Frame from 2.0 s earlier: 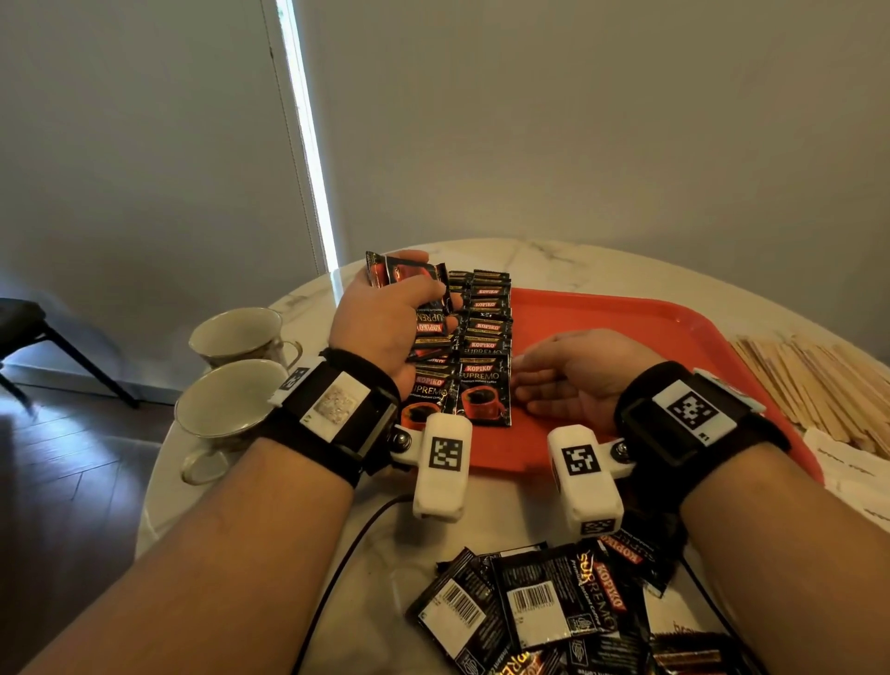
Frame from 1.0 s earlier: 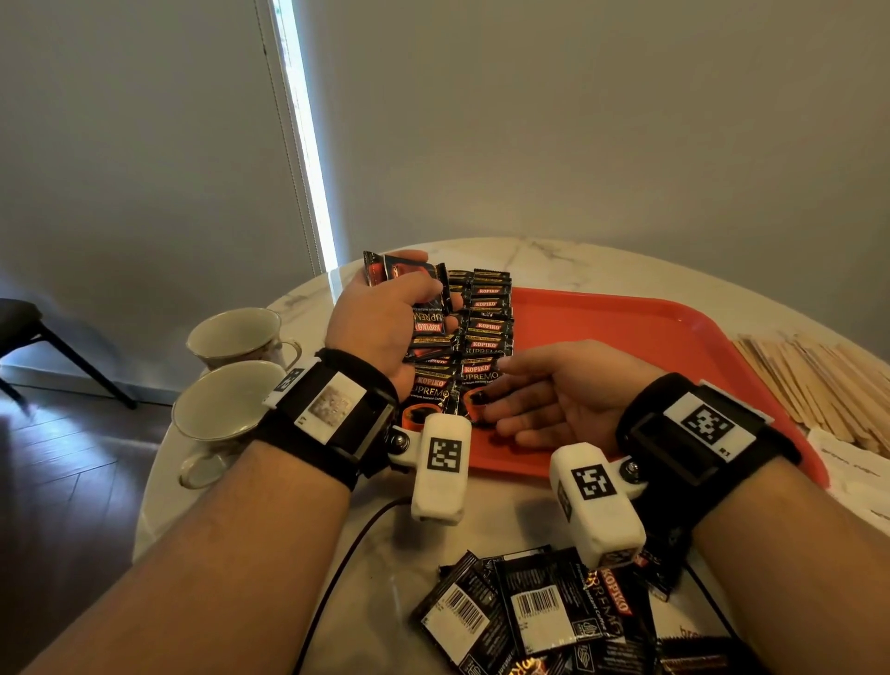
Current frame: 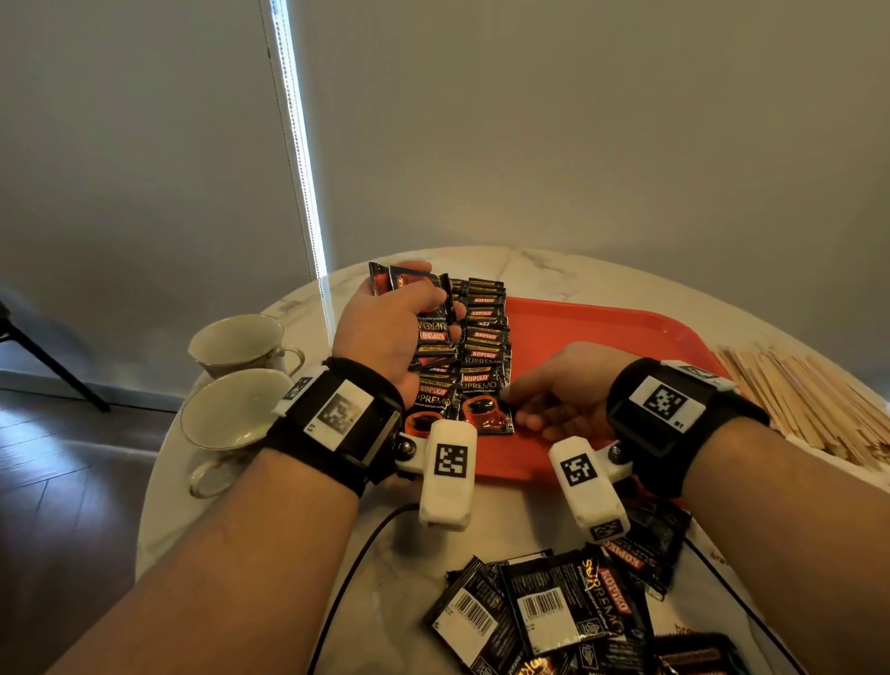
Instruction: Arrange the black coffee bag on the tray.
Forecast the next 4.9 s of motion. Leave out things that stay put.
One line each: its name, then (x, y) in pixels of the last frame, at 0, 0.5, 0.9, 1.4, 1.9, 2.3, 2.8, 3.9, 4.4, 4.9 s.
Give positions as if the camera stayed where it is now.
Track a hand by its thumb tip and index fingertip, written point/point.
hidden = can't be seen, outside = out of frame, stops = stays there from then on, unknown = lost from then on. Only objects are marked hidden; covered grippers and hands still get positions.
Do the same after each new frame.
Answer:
small stack of black coffee sachets: (410, 283) (411, 285) (411, 287) (435, 306) (438, 302) (427, 282) (427, 290) (419, 291) (441, 302) (444, 311)
black coffee sachet: hidden hidden hidden hidden (499, 321) (508, 308) (504, 323) (483, 404) (489, 409) (489, 409)
black coffee sachet: hidden hidden hidden hidden hidden hidden hidden hidden (472, 308) (513, 309)
left hand: (441, 298)/(434, 271) (440, 300)/(432, 275) (441, 301)/(435, 278) (432, 312)/(442, 284) (501, 315)/(481, 301) (476, 281)/(448, 268) (485, 306)/(458, 278) (440, 299)/(433, 290) (475, 322)/(464, 298) (482, 310)/(480, 293)
right hand: (506, 404)/(510, 412) (514, 406)/(515, 407) (507, 402)/(511, 409) (506, 393)/(513, 404) (506, 324)/(521, 321) (490, 351)/(484, 325) (516, 322)/(515, 315) (509, 409)/(512, 403) (519, 320)/(506, 335) (535, 296)/(532, 293)

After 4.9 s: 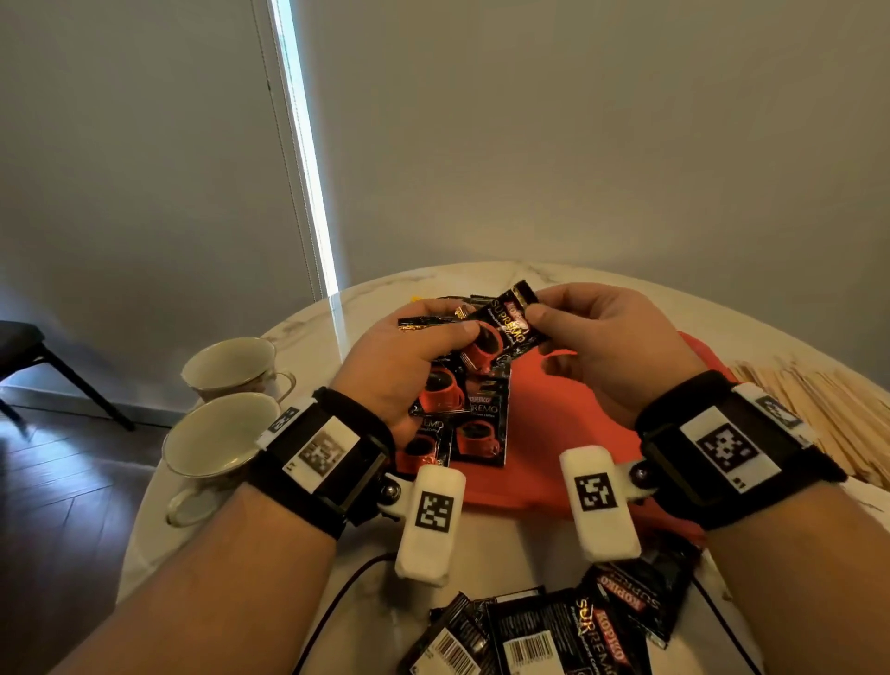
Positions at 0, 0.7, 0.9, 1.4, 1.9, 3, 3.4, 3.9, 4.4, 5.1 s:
small stack of black coffee sachets: (434, 331) (430, 331) (414, 320) (418, 320) hidden hidden hidden hidden hidden hidden
black coffee sachet: (501, 328) (501, 327) (502, 390) (479, 442) (481, 449) (481, 449) hidden hidden hidden hidden
black coffee sachet: hidden hidden hidden hidden (460, 326) (503, 391) (486, 441) (481, 440) (474, 437) (474, 437)
black coffee sachet: hidden hidden hidden hidden hidden (430, 331) (417, 403) (431, 440) (447, 433) (434, 424)
left hand: (472, 329)/(470, 312) (474, 348)/(463, 312) (417, 350)/(423, 300) (428, 353)/(423, 294) (477, 328)/(467, 310) (437, 325)/(430, 313) (426, 371)/(427, 378) (433, 414)/(433, 416) (452, 407)/(451, 408) (433, 401)/(434, 398)
right hand: (527, 314)/(523, 311) (522, 336)/(530, 329) (524, 394)/(520, 387) (510, 441)/(510, 437) (493, 345)/(493, 349) (524, 410)/(526, 401) (512, 461)/(518, 456) (507, 440)/(510, 448) (523, 421)/(517, 410) (529, 334)/(522, 349)

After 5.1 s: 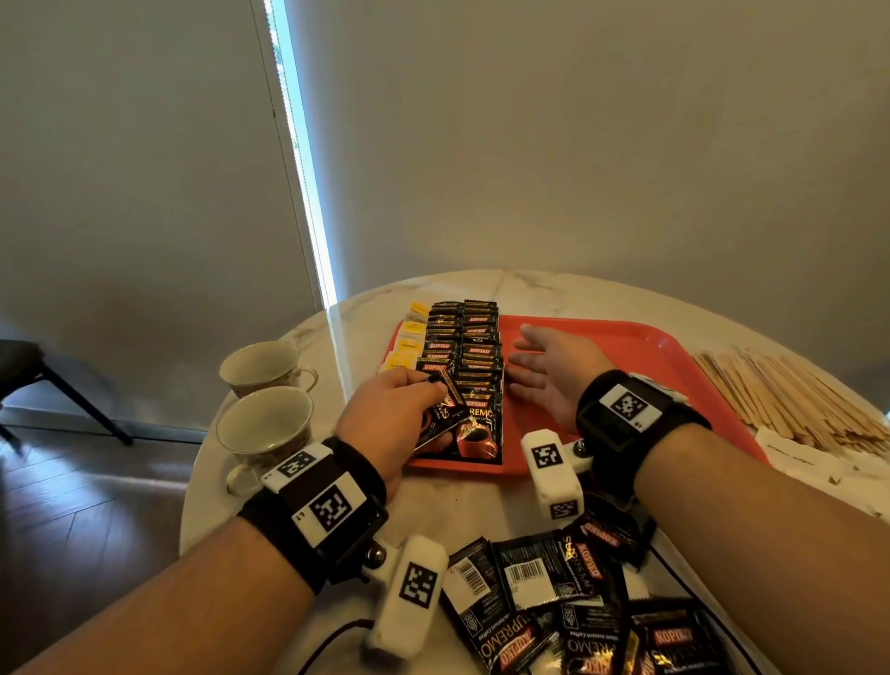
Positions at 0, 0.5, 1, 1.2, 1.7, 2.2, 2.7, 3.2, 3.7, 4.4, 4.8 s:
black coffee sachet: (441, 409) (491, 327) (532, 297) (520, 294) (538, 303) (516, 316) stops
large bunch of black coffee sachets: (567, 601) (567, 601) (567, 601) (567, 601) (567, 601) (567, 601) (567, 601) (567, 601) (590, 602) (560, 598) (560, 610)
left hand: (440, 390)/(440, 387) (486, 319)/(466, 309) (522, 322)/(539, 282) (515, 316)/(514, 261) (463, 299)/(462, 284) (456, 302)/(456, 288) (455, 302)/(455, 290) (507, 308)/(511, 296) outside/(534, 509) (458, 622)/(447, 565) (463, 583)/(449, 522)
right hand: (519, 331)/(512, 345) (515, 309)/(517, 310) (551, 276)/(551, 279) (535, 316)/(540, 308) (549, 315)/(553, 312) (528, 329)/(533, 331) (528, 325)/(534, 331) (528, 363)/(525, 357) (629, 531)/(596, 509) (514, 535)/(502, 507) outside/(509, 570)

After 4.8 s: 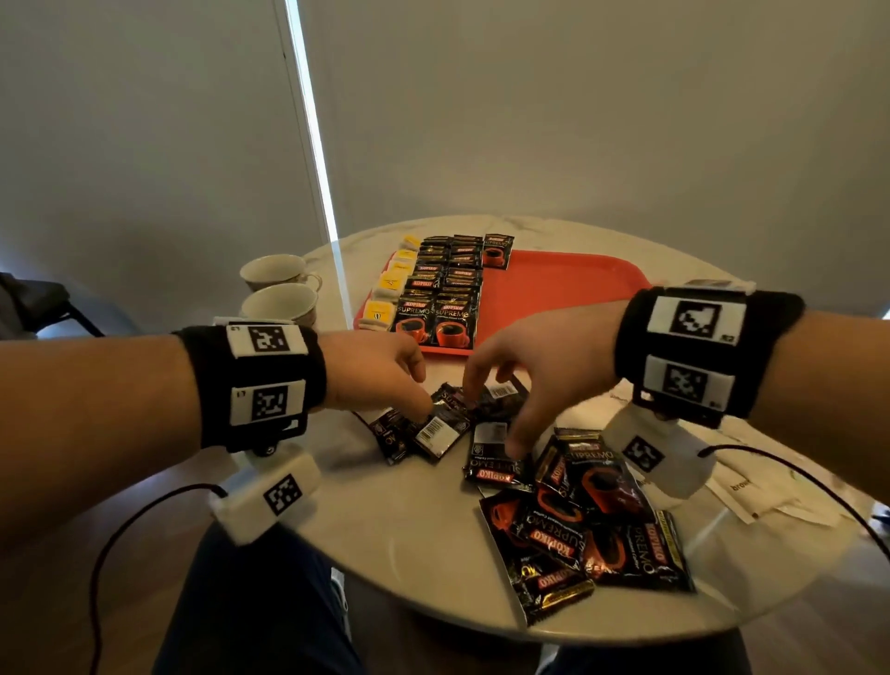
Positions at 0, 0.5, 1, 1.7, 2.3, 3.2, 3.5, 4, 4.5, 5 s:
large bunch of black coffee sachets: (517, 473) (487, 464) (462, 430) (466, 425) (456, 427) (450, 436) (468, 427) (462, 416) (467, 391) (474, 360)
black coffee sachet: hidden hidden (630, 494) (622, 467) (571, 527) hidden hidden hidden hidden hidden
black coffee sachet: (636, 553) (636, 553) (636, 553) (636, 553) (624, 594) (543, 467) (548, 464) hidden hidden hidden
left hand: (431, 414)/(424, 381) (440, 437)/(425, 384) (432, 464)/(433, 364) (438, 454)/(447, 377) (491, 452)/(478, 374) (430, 496)/(440, 363) (442, 470)/(451, 379) (440, 436)/(447, 370) (454, 386)/(453, 309) (498, 338)/(437, 283)
right hand: (500, 453)/(465, 403) (522, 539)/(466, 450) (478, 438)/(465, 382) (606, 467)/(568, 424) (593, 575)/(513, 534) (525, 443)/(487, 406) (515, 449)/(503, 399) (480, 425)/(478, 378) (467, 404)/(461, 339) (471, 360)/(471, 340)

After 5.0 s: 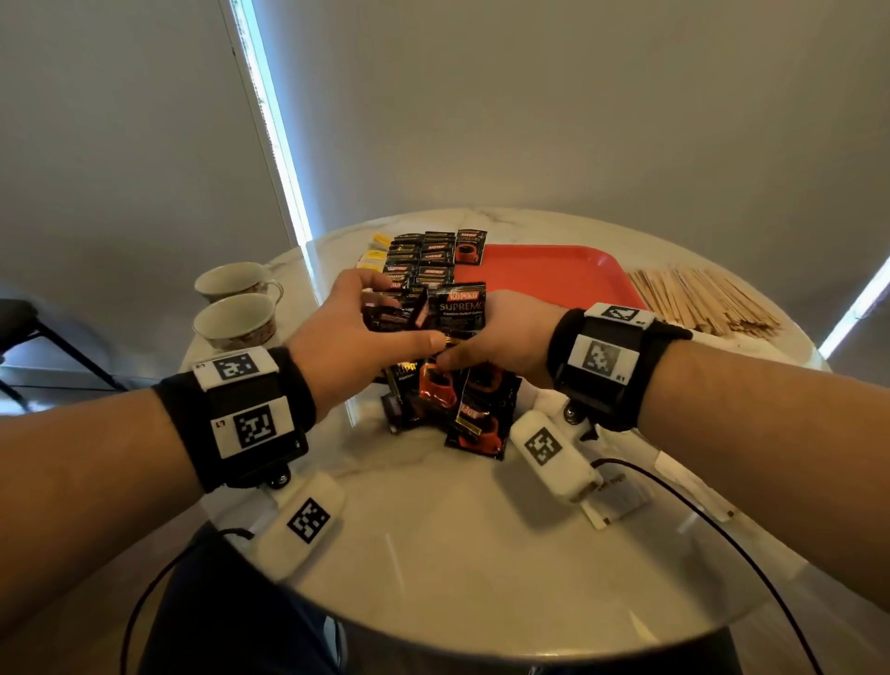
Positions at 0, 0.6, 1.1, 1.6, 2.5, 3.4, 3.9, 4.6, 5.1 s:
large bunch of black coffee sachets: (445, 362) (451, 335) (463, 297) (485, 238) (442, 220) (455, 220) (454, 218) (452, 206) (427, 219)
left hand: (457, 344)/(397, 286) (435, 412)/(403, 332) (439, 421)/(428, 397) (435, 190)/(469, 223) (456, 235)/(455, 217) (462, 258)/(466, 238) (448, 247)/(448, 231) (438, 234)/(434, 223) (423, 218)/(428, 221)
right hand: (436, 365)/(437, 343) (446, 328)/(444, 306) (462, 283)/(468, 275) (489, 230)/(491, 234) (459, 230)/(476, 165) (464, 180)/(456, 165) (481, 170)/(482, 160) (500, 148)/(490, 144) (458, 205)/(451, 183)

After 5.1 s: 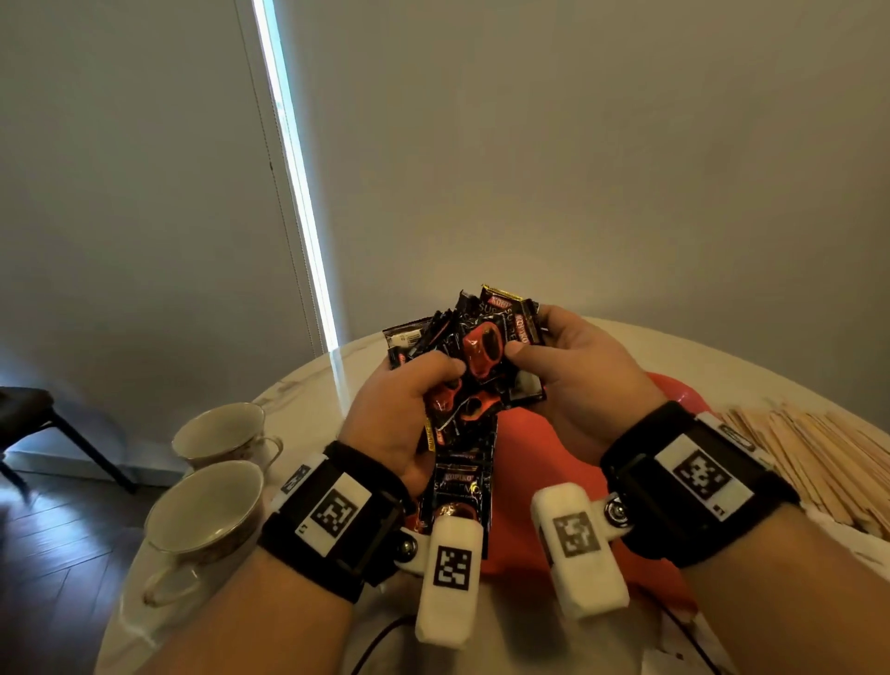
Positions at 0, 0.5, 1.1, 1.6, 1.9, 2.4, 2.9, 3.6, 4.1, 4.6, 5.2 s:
large bunch of black coffee sachets: (469, 365) (463, 369) (452, 374) (458, 380) (441, 379) (432, 368) (416, 364) (417, 366) (409, 363) (420, 346) (427, 346)
black coffee sachet: hidden hidden (511, 335) (512, 359) (494, 340) (543, 308) (520, 376) (512, 378) hidden hidden hidden
black coffee sachet: hidden hidden (475, 427) (472, 451) (466, 434) (459, 414) (443, 407) (449, 414) (450, 404) (486, 370) (482, 338)
left hand: (464, 368)/(469, 366) (474, 344)/(479, 353) (466, 353)/(470, 353) (484, 389)/(487, 367) (480, 375)/(477, 365) (444, 347)/(441, 343) (424, 343)/(413, 339) (427, 347)/(417, 348) (425, 343)/(415, 346) (447, 361)/(446, 338) (468, 370)/(464, 348)
right hand: (508, 349)/(499, 321) (484, 362)/(482, 317) (510, 345)/(510, 323) (521, 323)/(503, 334) (509, 343)/(504, 348) (547, 329)/(550, 334) (538, 389)/(542, 390) (540, 378)/(531, 375) (456, 379)/(470, 401) (503, 371)/(495, 354) (482, 351)/(510, 359)

